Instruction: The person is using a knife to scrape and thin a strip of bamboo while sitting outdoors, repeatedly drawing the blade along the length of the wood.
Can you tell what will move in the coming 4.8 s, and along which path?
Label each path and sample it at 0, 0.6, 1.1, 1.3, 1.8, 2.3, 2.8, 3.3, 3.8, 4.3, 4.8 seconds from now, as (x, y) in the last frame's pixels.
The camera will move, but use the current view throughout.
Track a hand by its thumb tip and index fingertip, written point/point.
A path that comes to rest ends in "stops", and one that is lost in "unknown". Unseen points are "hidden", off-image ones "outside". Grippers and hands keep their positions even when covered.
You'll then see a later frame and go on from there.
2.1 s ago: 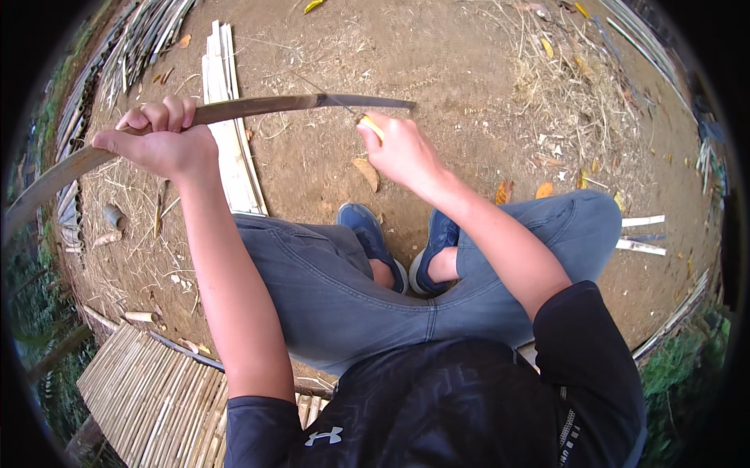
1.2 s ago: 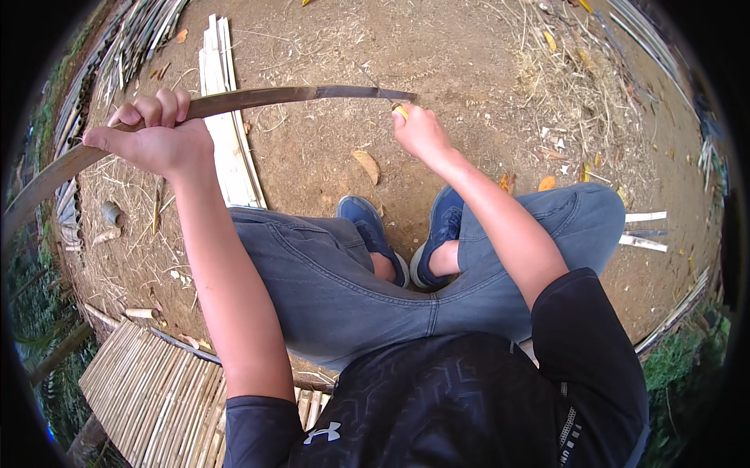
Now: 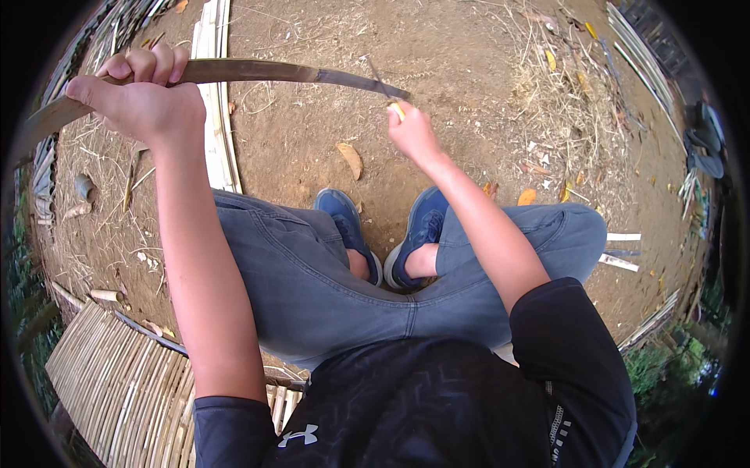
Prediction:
yellow-handled knife: (390, 101) (409, 102) (415, 106) (416, 110) (421, 116) (425, 115) (438, 114) (440, 127) stops
left hand: (63, 102)/(128, 70) (52, 114)/(132, 72) (56, 110)/(129, 72) (54, 114)/(127, 73) (56, 110)/(126, 72) (56, 107)/(128, 71) (63, 118)/(127, 91) (73, 106)/(132, 80) (87, 87)/(128, 73) (86, 91)/(126, 76) (83, 88)/(132, 85)
right hand: (391, 112)/(393, 112) (399, 110)/(401, 114) (411, 114)/(414, 115) (409, 114)/(413, 115) (417, 120)/(421, 123) (421, 121)/(426, 122) (433, 120)/(438, 124) (349, 98)/(360, 73) (345, 93)/(355, 75) (416, 126)/(440, 116) (429, 145)/(449, 134)

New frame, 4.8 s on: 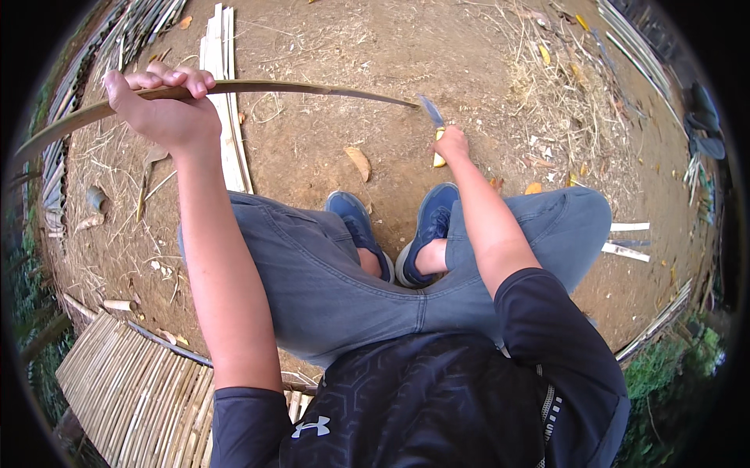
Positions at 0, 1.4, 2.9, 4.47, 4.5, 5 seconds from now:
long bamboo strip: (234, 85) (242, 92) (245, 86) (251, 83) stops
yellow-handled knife: (439, 129) (370, 117) (390, 106) (426, 115) stops
left hand: (109, 84)/(155, 84) (133, 89)/(151, 102) (139, 82)/(152, 98) (147, 73)/(158, 91) stops
right hand: (434, 146)/(453, 134) (379, 141)/(381, 138) (396, 129)/(397, 132) (418, 125)/(419, 123) (415, 124)/(415, 121) (422, 127)/(426, 125)

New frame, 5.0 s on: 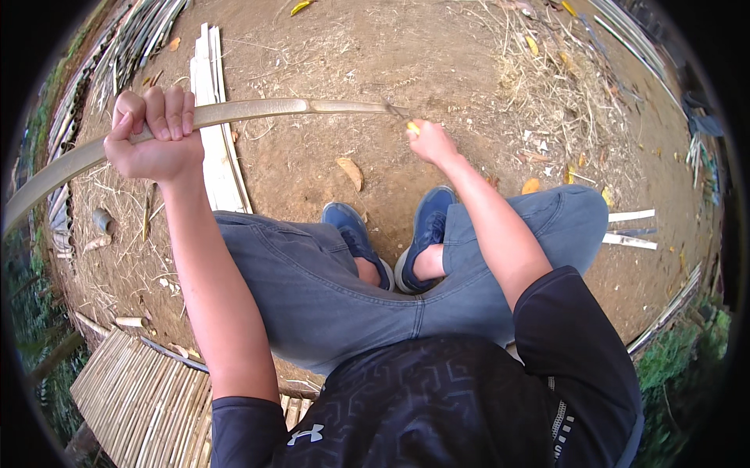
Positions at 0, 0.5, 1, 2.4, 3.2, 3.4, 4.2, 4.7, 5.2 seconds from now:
long bamboo strip: (225, 112) (226, 113) (225, 112) (210, 118) (211, 113) (210, 114) (226, 114) stops
yellow-handled knife: (408, 122) (400, 117) (405, 118) (389, 118) (384, 114) (387, 118) (369, 121) (372, 129) (375, 129)
left hand: (127, 115)/(140, 131) (126, 117)/(139, 133) (127, 117)/(141, 133) (100, 106)/(152, 84) (99, 108)/(149, 106) (97, 112)/(147, 109) (109, 114)/(134, 125) stops
right hand: (411, 132)/(415, 129) (415, 134)/(419, 129) (419, 136)/(424, 133) (391, 125)/(397, 124) (388, 126)/(391, 125) (384, 127)/(387, 125) (375, 137)/(382, 132) (378, 142)/(383, 139) (386, 140)/(387, 142)

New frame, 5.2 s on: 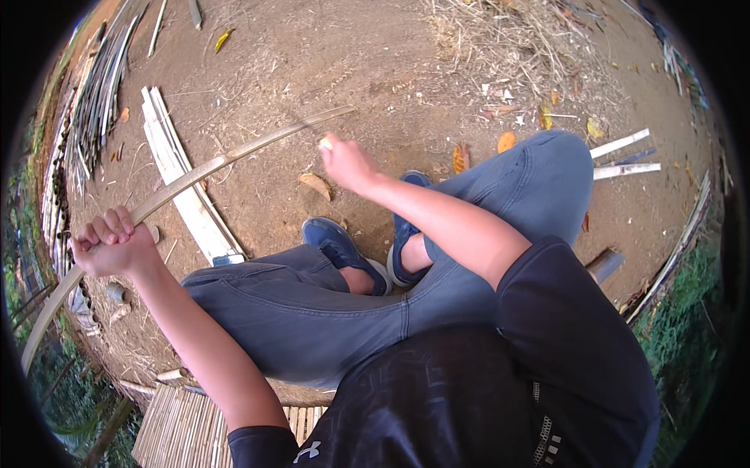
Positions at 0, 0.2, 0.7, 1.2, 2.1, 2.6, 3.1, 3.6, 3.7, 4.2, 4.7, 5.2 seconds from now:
long bamboo strip: (168, 193) (166, 193) (167, 193) (162, 198) (159, 198) (159, 204) (151, 198) (158, 203) (158, 201) (155, 204) stops
yellow-handled knife: (321, 138) (346, 131) (349, 134) (343, 132) (369, 128) (366, 123) (333, 111) (327, 134) (311, 135) (323, 135) (310, 143) (319, 139)
left hand: (76, 238)/(95, 240) (76, 239)/(95, 240) (74, 239)/(94, 239) (78, 242)/(97, 241) (76, 241)/(95, 237) (75, 253)/(100, 240) (70, 293)/(96, 231) (77, 299)/(101, 239) stops
right hand: (335, 146)/(338, 146) (344, 144)/(350, 140) (351, 143)/(358, 141) (347, 140)/(353, 140) (357, 136)/(364, 137) (361, 137)/(365, 140) (332, 122)/(343, 126) (319, 147)/(330, 146) (316, 149)/(326, 145) (316, 147)/(326, 143) (310, 154)/(323, 152) (318, 146)/(330, 141)

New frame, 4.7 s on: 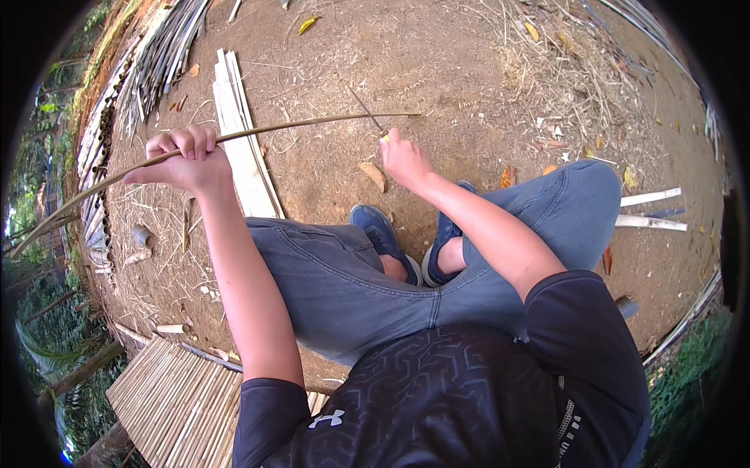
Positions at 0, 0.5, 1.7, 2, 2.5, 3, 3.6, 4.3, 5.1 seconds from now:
yellow-handled knife: (382, 132) (390, 131) (366, 130) (371, 127) (396, 120) (327, 124) (361, 123) (349, 131) (433, 130)
left hand: (124, 197)/(172, 147) (126, 198)/(174, 146) (124, 197)/(171, 155) (124, 197)/(170, 155) (126, 170)/(161, 137) (125, 188)/(169, 152) (122, 188)/(169, 156) (124, 186)/(168, 153) (123, 192)/(167, 156)
right hand: (380, 141)/(391, 143) (388, 137)/(398, 136) (389, 140)/(393, 137) (395, 139)/(397, 136) (396, 123)/(398, 130) (342, 134)/(347, 141) (353, 134)/(360, 143) (364, 138)/(369, 144) (433, 135)/(438, 139)

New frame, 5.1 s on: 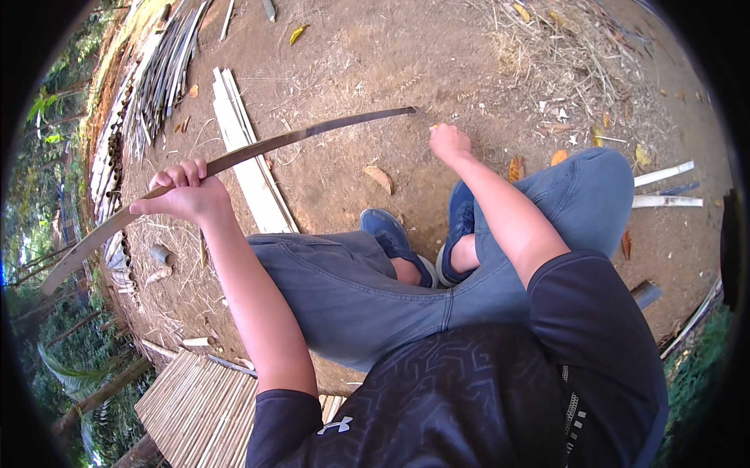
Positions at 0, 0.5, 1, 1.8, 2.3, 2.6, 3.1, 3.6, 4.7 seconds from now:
long bamboo strip: (232, 158) (224, 162) (217, 169) (214, 174) (211, 176) (214, 170) (215, 173) (207, 173) (216, 172)
yellow-handled knife: (435, 126) (438, 106) (426, 130) (478, 99) (477, 108) (456, 99) (454, 94) (474, 53) (442, 92)
left hand: (130, 224)/(168, 185) (133, 216)/(162, 183) (140, 224)/(156, 197) (140, 230)/(153, 204) (143, 239)/(154, 212) (136, 226)/(153, 194) (137, 220)/(160, 187) (140, 222)/(165, 188) (138, 229)/(162, 195)
right hand: (435, 131)/(441, 135) (439, 111)/(445, 122) (429, 131)/(433, 141) (476, 100)/(476, 108) (469, 109)/(473, 118) (453, 99)/(457, 110) (458, 95)/(467, 100) (472, 61)/(486, 68) (444, 91)/(451, 96)

